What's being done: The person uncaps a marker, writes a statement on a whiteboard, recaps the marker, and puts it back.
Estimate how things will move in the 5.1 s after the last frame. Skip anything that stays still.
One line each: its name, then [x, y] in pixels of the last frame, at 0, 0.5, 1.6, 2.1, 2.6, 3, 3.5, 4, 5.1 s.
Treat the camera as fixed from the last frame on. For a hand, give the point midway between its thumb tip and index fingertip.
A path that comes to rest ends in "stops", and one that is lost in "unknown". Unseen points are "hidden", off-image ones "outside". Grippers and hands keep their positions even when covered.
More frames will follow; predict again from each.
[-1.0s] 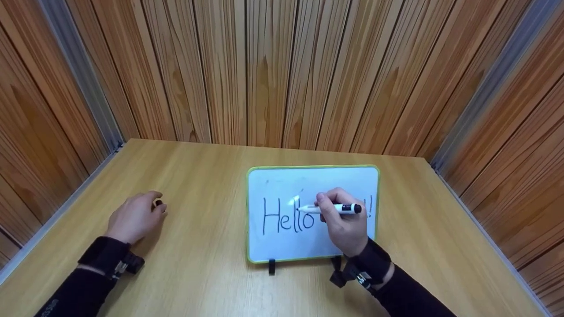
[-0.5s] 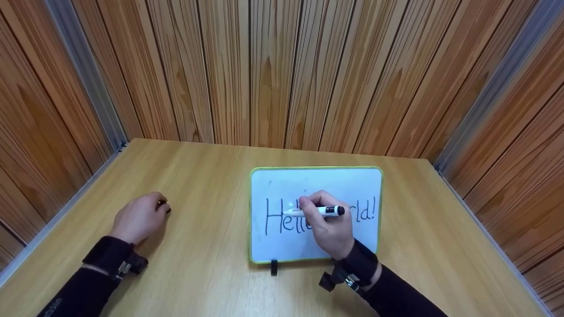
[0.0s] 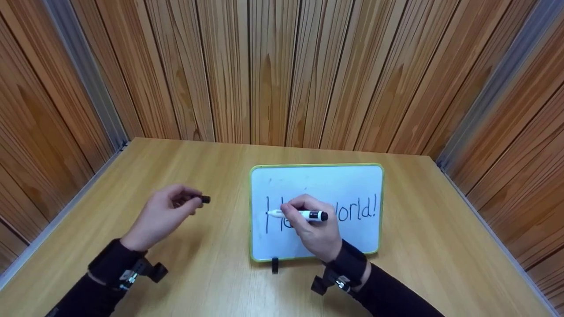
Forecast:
white whiteboard marker: [297, 215] [281, 220] [280, 219] [284, 209] [295, 203] [291, 202] [343, 179] [414, 169] [413, 206]
black marker cap: [201, 199] [228, 215] [242, 220] [249, 208] [262, 201] [262, 197] [312, 167] [390, 150] [393, 197]
left hand: [205, 200] [231, 215] [247, 219] [255, 209] [269, 203] [268, 198] [241, 175] [209, 162] [190, 176]
right hand: [287, 211] [275, 218] [279, 217] [287, 209] [296, 204] [293, 206] [343, 183] [414, 171] [416, 210]

